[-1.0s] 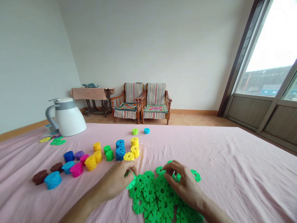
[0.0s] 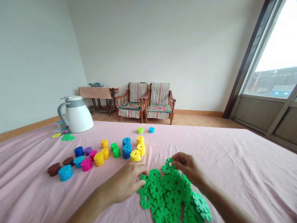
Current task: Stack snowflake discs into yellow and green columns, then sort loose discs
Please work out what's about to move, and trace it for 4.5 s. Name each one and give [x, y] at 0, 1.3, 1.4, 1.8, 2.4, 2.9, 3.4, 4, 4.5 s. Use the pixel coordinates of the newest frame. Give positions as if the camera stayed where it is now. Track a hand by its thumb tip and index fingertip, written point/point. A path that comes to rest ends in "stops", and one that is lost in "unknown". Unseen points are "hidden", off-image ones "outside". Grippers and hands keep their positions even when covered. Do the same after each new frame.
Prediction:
green snowflake disc: [170, 164] [162, 157] hidden hidden hidden hidden hidden hidden hidden
green snowflake disc: [166, 170] [158, 162] [161, 158] [161, 156] [161, 157] [161, 157] hidden hidden hidden
green snowflake disc: [178, 163] [178, 163] [178, 163] [178, 163] [178, 164] [167, 154] [161, 156] stops
left hand: [144, 181]/[149, 181] [160, 170]/[160, 160] [162, 165]/[162, 158] [162, 161]/[162, 159] [163, 162]/[161, 156] stops
right hand: [172, 162]/[172, 164] [190, 154]/[186, 152] [190, 154]/[186, 153] [188, 155]/[184, 154] [180, 168]/[178, 162] [170, 151]/[171, 152] [167, 155]/[165, 155] [168, 158]/[167, 158] [169, 176]/[167, 167]

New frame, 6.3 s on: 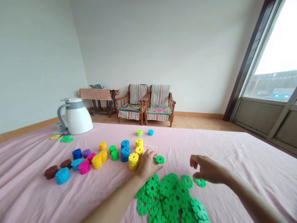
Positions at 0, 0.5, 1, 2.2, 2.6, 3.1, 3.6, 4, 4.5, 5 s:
green snowflake disc: [200, 181] [196, 171] [160, 158] [160, 159] [160, 159] hidden hidden hidden hidden hidden
green snowflake disc: hidden hidden hidden hidden [166, 167] [160, 158] [160, 158] [160, 158] hidden hidden
right hand: [196, 174]/[192, 168] [197, 171]/[196, 168] [163, 154]/[164, 155] [172, 196]/[166, 183] [168, 164]/[169, 162] [162, 155]/[164, 155] [169, 156]/[168, 157] [169, 195]/[161, 179] [166, 156]/[166, 156] [168, 155]/[166, 155]

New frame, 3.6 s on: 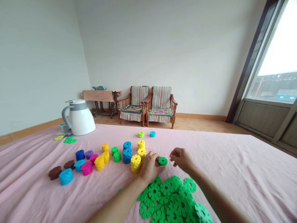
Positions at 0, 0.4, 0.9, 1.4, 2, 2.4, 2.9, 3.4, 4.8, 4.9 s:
green snowflake disc: hidden hidden hidden hidden hidden hidden hidden [173, 182] [161, 160] [162, 160]
left hand: [164, 167]/[162, 161] [165, 167]/[162, 161] [164, 167]/[162, 161] [163, 167]/[161, 159] [162, 166]/[158, 165] [163, 166]/[159, 164] [163, 167]/[159, 164] [165, 164]/[162, 155] [160, 164]/[160, 160] [160, 164]/[159, 161]
right hand: [171, 158]/[171, 159] [172, 199]/[164, 182] [169, 158]/[169, 158] [170, 157]/[168, 157] [173, 163]/[169, 165] [172, 163]/[168, 165] [174, 164]/[170, 166] [175, 185]/[170, 179] [176, 176]/[175, 171] [176, 176]/[174, 171]

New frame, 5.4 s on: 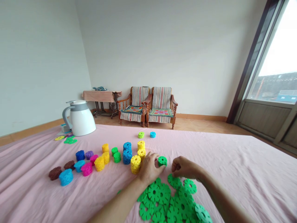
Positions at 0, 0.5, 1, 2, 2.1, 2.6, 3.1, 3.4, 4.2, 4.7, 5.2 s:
green snowflake disc: [173, 178] [173, 178] [163, 159] [162, 159] [162, 159] [162, 159] hidden hidden hidden hidden hidden
green snowflake disc: [176, 183] [176, 183] [176, 183] [176, 183] [176, 183] [175, 177] [162, 160] [162, 159] [162, 159] [162, 159] hidden
green snowflake disc: hidden hidden hidden hidden hidden hidden hidden hidden [181, 183] [173, 169] [162, 157]
right hand: [175, 178]/[174, 175] [174, 176]/[174, 174] [165, 156]/[168, 158] [168, 155]/[165, 154] [170, 160]/[168, 159] [175, 176]/[174, 174] [167, 157]/[166, 156] [172, 162]/[171, 162] [184, 177]/[179, 172] [174, 169]/[172, 171] [166, 157]/[165, 159]

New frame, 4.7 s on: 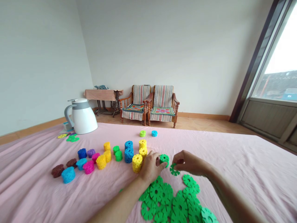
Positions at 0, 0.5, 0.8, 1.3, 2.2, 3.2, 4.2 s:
green snowflake disc: [175, 169] [164, 157] [164, 158] [164, 158] hidden hidden hidden
left hand: [167, 163]/[164, 160] [166, 162]/[163, 162] [167, 163]/[164, 159] [166, 163]/[163, 160] [156, 166]/[161, 155] [154, 165]/[160, 164] [156, 160]/[161, 162]
right hand: [176, 169]/[175, 171] [168, 156]/[167, 158] [170, 153]/[168, 157] [167, 150]/[166, 159] [177, 165]/[172, 167] [176, 162]/[171, 163] [171, 167]/[167, 152]

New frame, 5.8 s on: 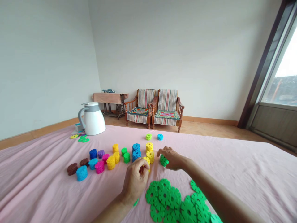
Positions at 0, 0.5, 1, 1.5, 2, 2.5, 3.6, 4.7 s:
green snowflake disc: hidden hidden hidden hidden hidden [166, 185] [166, 157] [166, 157]
right hand: [168, 167]/[158, 157] [167, 169]/[160, 163] [166, 171]/[159, 160] [175, 211]/[162, 192] [173, 211]/[163, 193] [173, 201]/[168, 186] [168, 160]/[167, 150] [180, 202]/[174, 194]

